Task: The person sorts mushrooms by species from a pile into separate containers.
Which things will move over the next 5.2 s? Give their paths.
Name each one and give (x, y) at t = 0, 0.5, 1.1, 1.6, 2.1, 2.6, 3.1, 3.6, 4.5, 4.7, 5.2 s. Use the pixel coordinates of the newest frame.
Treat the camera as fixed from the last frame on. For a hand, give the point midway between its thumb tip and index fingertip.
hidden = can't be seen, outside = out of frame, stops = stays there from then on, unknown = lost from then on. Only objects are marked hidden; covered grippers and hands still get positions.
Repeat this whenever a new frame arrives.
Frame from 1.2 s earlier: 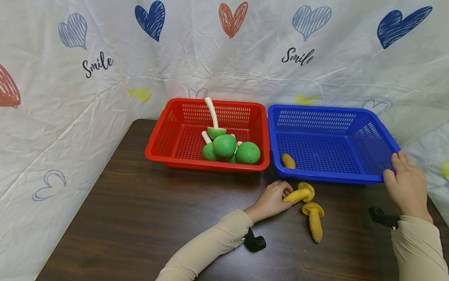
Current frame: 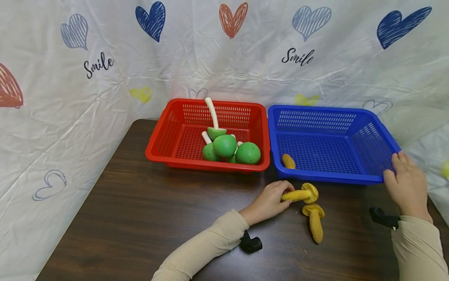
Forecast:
yellow mushroom with slender stem: (301, 194) (305, 197) (313, 192) (309, 179) (306, 170) (308, 163) (306, 161) (300, 163) (287, 155) stops
left hand: (300, 197) (303, 198) (310, 194) (307, 181) (304, 173) (305, 167) (306, 165) (306, 167) (306, 168) (310, 173) (324, 202)

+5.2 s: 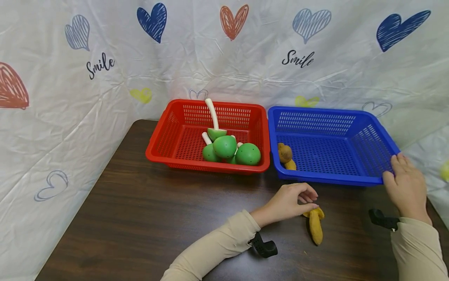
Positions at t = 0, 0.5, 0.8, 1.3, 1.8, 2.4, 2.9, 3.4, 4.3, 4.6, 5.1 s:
yellow mushroom with thick stem: (315, 223) (315, 223) (315, 223) (312, 221) (309, 217) (310, 216) (308, 209) (308, 205) (310, 195) (307, 183) (300, 160)
left hand: (323, 203) (325, 220) (325, 217) (324, 220) (317, 218) (317, 218) (315, 211) (315, 207) (316, 196) (313, 185) (306, 162)

